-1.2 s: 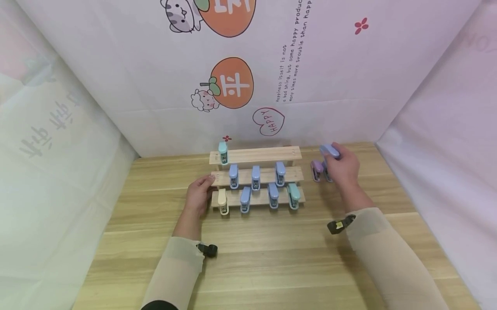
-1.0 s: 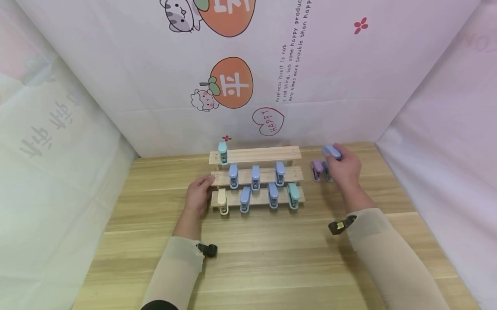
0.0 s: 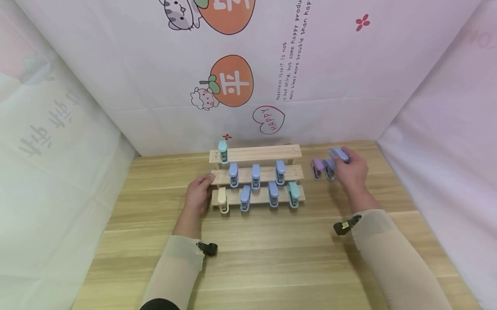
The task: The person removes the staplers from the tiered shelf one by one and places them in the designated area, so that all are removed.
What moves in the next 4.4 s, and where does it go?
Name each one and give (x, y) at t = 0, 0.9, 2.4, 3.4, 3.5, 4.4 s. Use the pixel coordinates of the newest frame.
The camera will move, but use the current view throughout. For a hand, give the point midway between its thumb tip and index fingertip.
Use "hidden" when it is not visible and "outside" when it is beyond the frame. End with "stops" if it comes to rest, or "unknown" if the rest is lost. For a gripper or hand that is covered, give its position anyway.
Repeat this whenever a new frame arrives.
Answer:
blue mini stapler: (339, 156) (344, 160) (344, 166) stops
right hand: (346, 151) (349, 155) (351, 162) (353, 157) (353, 156) (349, 150)

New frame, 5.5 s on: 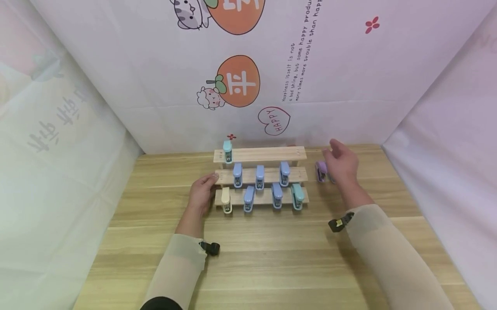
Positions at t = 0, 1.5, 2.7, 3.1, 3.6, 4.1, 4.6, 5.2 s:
right hand: (334, 144) (308, 139) (286, 139) (281, 139) (273, 141) (264, 142) (256, 142) (245, 142)

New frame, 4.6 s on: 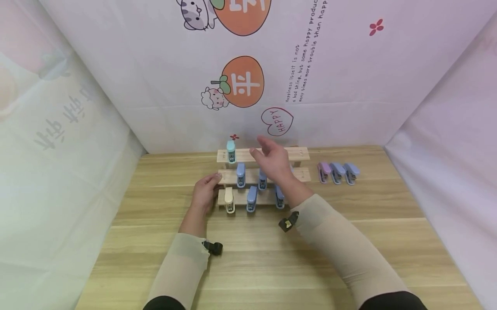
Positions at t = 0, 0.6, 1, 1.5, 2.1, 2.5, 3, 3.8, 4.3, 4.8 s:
mint green mini stapler: (231, 152) (231, 152) (231, 152) (231, 152) (231, 148) (229, 148) (230, 147) (236, 146) (243, 144) (250, 144)
right hand: (260, 143) (249, 143) (243, 143) (237, 144) (232, 144) (230, 144) (231, 145) (238, 142) (246, 141) (253, 140)

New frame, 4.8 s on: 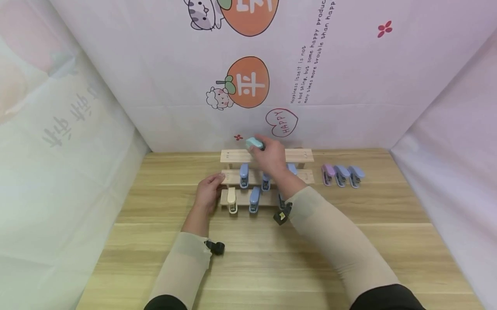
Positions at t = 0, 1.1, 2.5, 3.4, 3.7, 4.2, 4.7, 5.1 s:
mint green mini stapler: (254, 145) (275, 143) (299, 144) (318, 148) (324, 149) (333, 151) (342, 153) (351, 154)
right hand: (258, 141) (278, 138) (305, 140) (325, 143) (330, 145) (339, 147) (349, 149) (358, 151)

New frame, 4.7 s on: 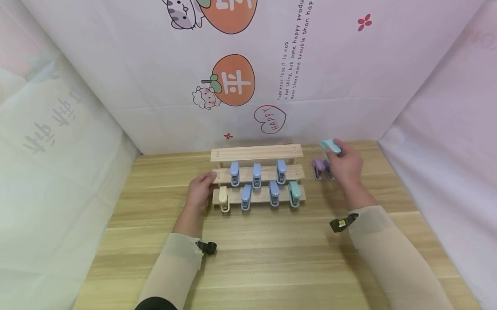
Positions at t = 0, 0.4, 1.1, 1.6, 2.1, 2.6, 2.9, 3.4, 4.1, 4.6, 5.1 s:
mint green mini stapler: (330, 147) (339, 148) (358, 154) (363, 159) (362, 165) stops
right hand: (337, 144) (345, 145) (363, 151) (368, 156) (366, 161) (367, 161) (370, 159) (372, 156) (349, 152) (326, 156) (303, 163)

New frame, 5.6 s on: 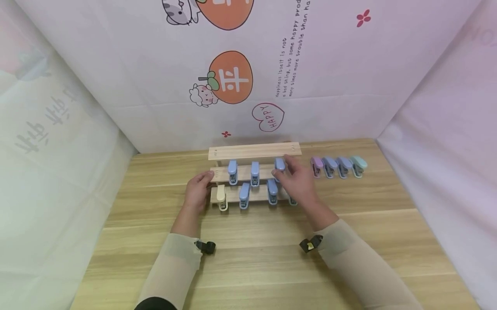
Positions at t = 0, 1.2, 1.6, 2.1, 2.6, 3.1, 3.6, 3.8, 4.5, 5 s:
blue mini stapler: (280, 166) (278, 165) (291, 162) (308, 162) (320, 168) (322, 181) (322, 184) stops
right hand: (285, 163) (285, 160) (297, 158) (314, 159) (327, 166) (330, 178) (329, 182) (327, 183) (330, 177) (328, 168)

